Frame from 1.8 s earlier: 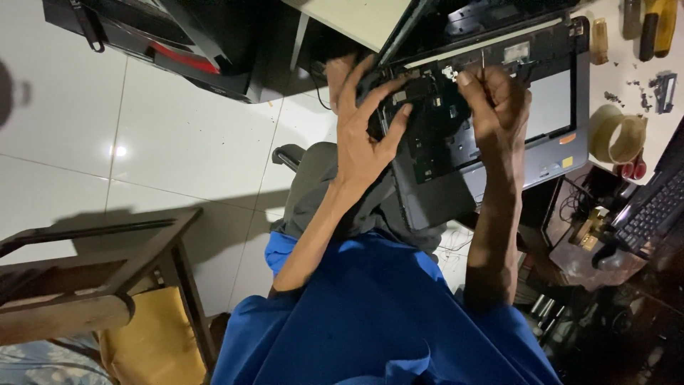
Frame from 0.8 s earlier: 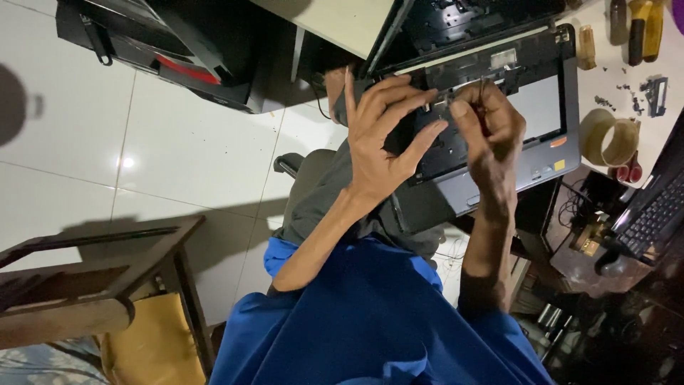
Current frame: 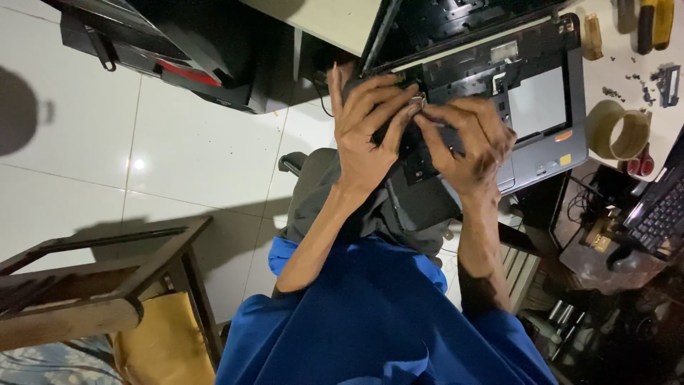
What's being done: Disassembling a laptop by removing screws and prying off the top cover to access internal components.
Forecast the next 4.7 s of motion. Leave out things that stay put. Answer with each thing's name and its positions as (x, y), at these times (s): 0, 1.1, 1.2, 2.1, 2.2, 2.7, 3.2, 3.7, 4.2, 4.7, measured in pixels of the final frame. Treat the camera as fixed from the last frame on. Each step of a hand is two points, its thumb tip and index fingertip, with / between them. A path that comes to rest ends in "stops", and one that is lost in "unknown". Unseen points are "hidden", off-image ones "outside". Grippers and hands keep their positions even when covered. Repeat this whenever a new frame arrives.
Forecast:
thin metal screwdriver: hidden hidden hidden hidden hidden hidden (567, 145) (548, 149) (539, 150) (541, 150)
left hand: (412, 105)/(415, 91) (374, 111)/(379, 95) (385, 111)/(390, 90) (404, 113)/(412, 66) (402, 110)/(412, 66) (399, 113)/(417, 73) (379, 144)/(375, 126) (395, 166)/(382, 135) stops
right hand: (423, 115)/(432, 110) (426, 76)/(435, 94) (423, 77)/(434, 84) (435, 85)/(429, 73) (435, 89)/(429, 72) (516, 113)/(520, 99) (599, 156)/(593, 131) (606, 150)/(563, 136) (595, 153)/(565, 136) (595, 154)/(568, 139)

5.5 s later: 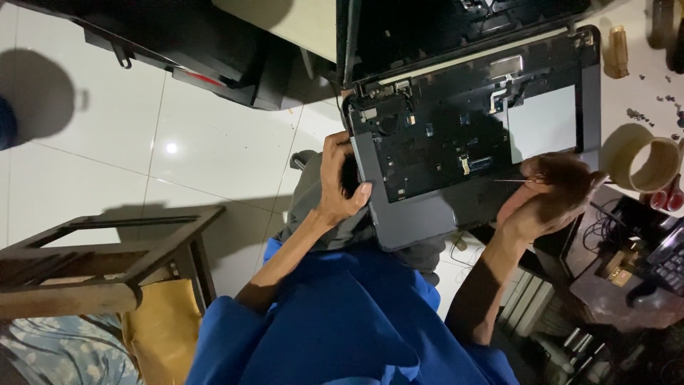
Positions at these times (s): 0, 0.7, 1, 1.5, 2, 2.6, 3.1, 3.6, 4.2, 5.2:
gray laptop with keyboard removed: (471, 99) (472, 100) (472, 100) (470, 101) (469, 101) (447, 109) (429, 111) (420, 121) (425, 150) (469, 191)
thin metal screwdriver: (532, 181) (532, 181) (533, 181) (532, 181) (530, 182) (451, 110) (443, 99) (541, 119) (523, 133) (506, 169)
left hand: (366, 183)/(365, 154) (367, 182)/(367, 151) (367, 183)/(367, 151) (367, 184)/(366, 154) (367, 142)/(363, 133) (360, 143)/(330, 106) (360, 150)/(333, 109) (365, 160)/(332, 118) (388, 200)/(341, 152) (407, 254)/(363, 195)
right hand: (589, 191)/(557, 176) (593, 195)/(559, 177) (584, 197)/(581, 174) (579, 198)/(593, 174) (582, 198)/(582, 175) (408, 109)/(417, 106) (414, 94)/(415, 99) (494, 109)/(487, 141) (467, 125)/(473, 163) (456, 159)/(454, 155)

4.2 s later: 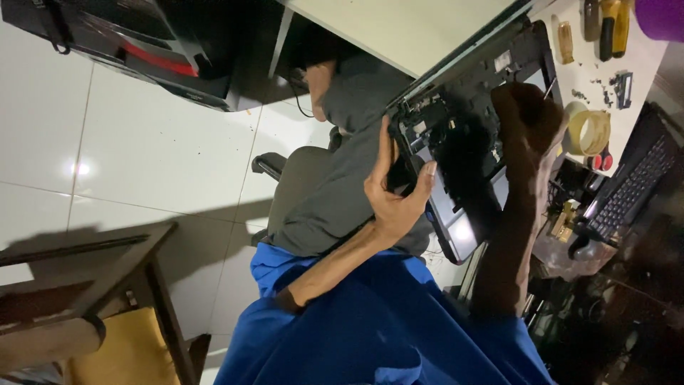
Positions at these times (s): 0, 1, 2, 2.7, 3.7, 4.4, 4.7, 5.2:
gray laptop with keyboard removed: (473, 109) (502, 128) (495, 128) stops
thin metal screwdriver: (547, 92) (526, 129) (489, 128) (482, 134) (483, 131) (490, 136) hidden hidden
left hand: (432, 165)/(384, 120) (457, 212)/(408, 162) (446, 207)/(403, 159) (411, 174)/(403, 166) (405, 161)/(393, 168) (452, 142)/(427, 152) (459, 140)/(425, 158) (453, 137)/(413, 157)
right hand: (495, 90)/(498, 126) (483, 123)/(478, 122) (461, 125)/(484, 155) (460, 136)/(460, 119) (456, 135)/(456, 120) (466, 139)/(460, 125) (470, 145)/(461, 128) (468, 135)/(460, 123)

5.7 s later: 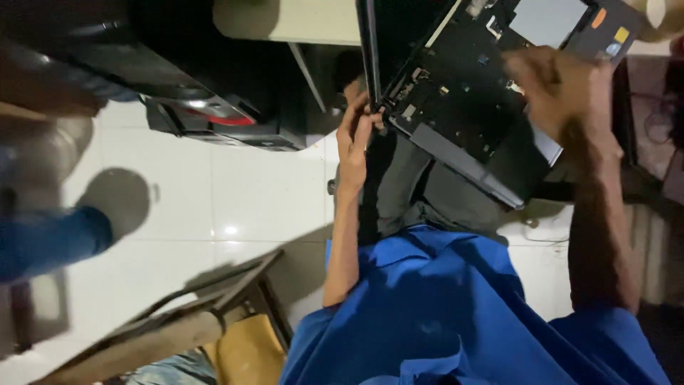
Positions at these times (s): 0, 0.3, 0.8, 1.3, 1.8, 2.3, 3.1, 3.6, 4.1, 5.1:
gray laptop with keyboard removed: (470, 59) (469, 64) (462, 51) (461, 18) outside outside outside stops
thin metal screwdriver: hidden hidden hidden hidden (511, 107) (473, 93) (462, 121) (464, 117) (459, 122) (452, 123)
left hand: (368, 120)/(368, 93) (353, 124)/(363, 106) (392, 120)/(382, 107) (359, 61)/(360, 58) (313, 7)/(312, 2) outside outside outside outside outside
right hand: (515, 58)/(515, 58) (569, 81)/(575, 118) (579, 103)/(577, 108) (529, 104)/(534, 110) (466, 101)/(494, 124) (434, 77)/(462, 105) (439, 130)/(431, 141) (443, 127)/(439, 138) (435, 135)/(428, 143) (433, 138)/(423, 143)

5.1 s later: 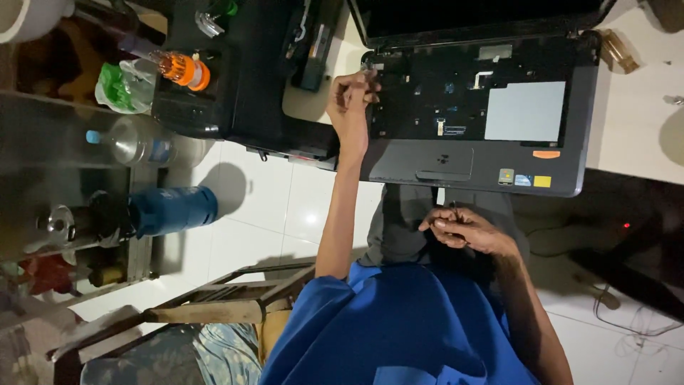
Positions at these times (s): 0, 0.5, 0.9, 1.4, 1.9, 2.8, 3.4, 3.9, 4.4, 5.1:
thin metal screwdriver: (455, 213) (454, 214) (442, 147) (424, 43) (423, 41) (420, 43) (413, 41) (417, 46) stops
left hand: (361, 77)/(367, 82) (380, 83)/(370, 62) (397, 68)/(397, 53) (395, 65)/(385, 42) (375, 62)/(368, 41) (372, 63)/(376, 51) (381, 62)/(379, 50) (360, 79)/(343, 45) (347, 71)/(330, 49) (380, 69)/(386, 58)
right hand: (434, 223)/(425, 224) (434, 225)/(417, 229) (429, 247)/(414, 244) (398, 62)/(401, 57) (410, 45)/(424, 55) (408, 43)/(417, 54) (398, 42)/(398, 40) (402, 46)/(407, 53) (402, 46)/(410, 49) (404, 55)/(415, 66)

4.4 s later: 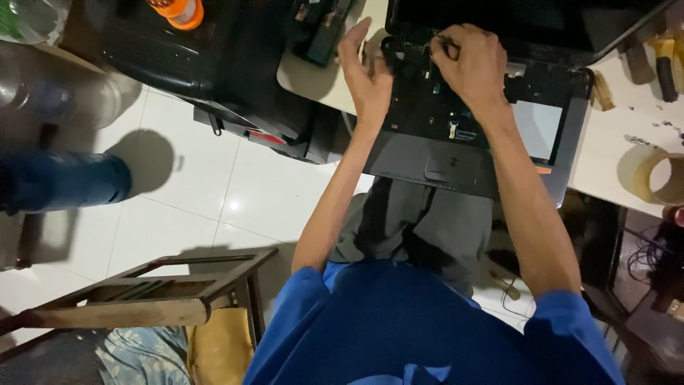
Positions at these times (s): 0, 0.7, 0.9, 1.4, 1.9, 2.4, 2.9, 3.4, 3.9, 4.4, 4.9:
left hand: (376, 53)/(368, 24) (422, 59)/(433, 49) (422, 63)/(434, 45) (420, 52)/(420, 39) (393, 40)/(395, 36) (382, 49)/(385, 35) (432, 69)/(439, 63) (465, 278)/(487, 271) (500, 375)/(485, 347) (469, 312)/(497, 283) (500, 104)/(505, 77)
right hand: (436, 41)/(441, 46) (440, 50)/(451, 65) (441, 50)/(442, 63) (431, 47)/(430, 42) (442, 64)/(440, 51) (523, 109)/(520, 98) (596, 118)/(596, 112) (596, 118)/(584, 123) (594, 118)/(588, 142) (593, 119)/(587, 148) (585, 121)/(578, 134)

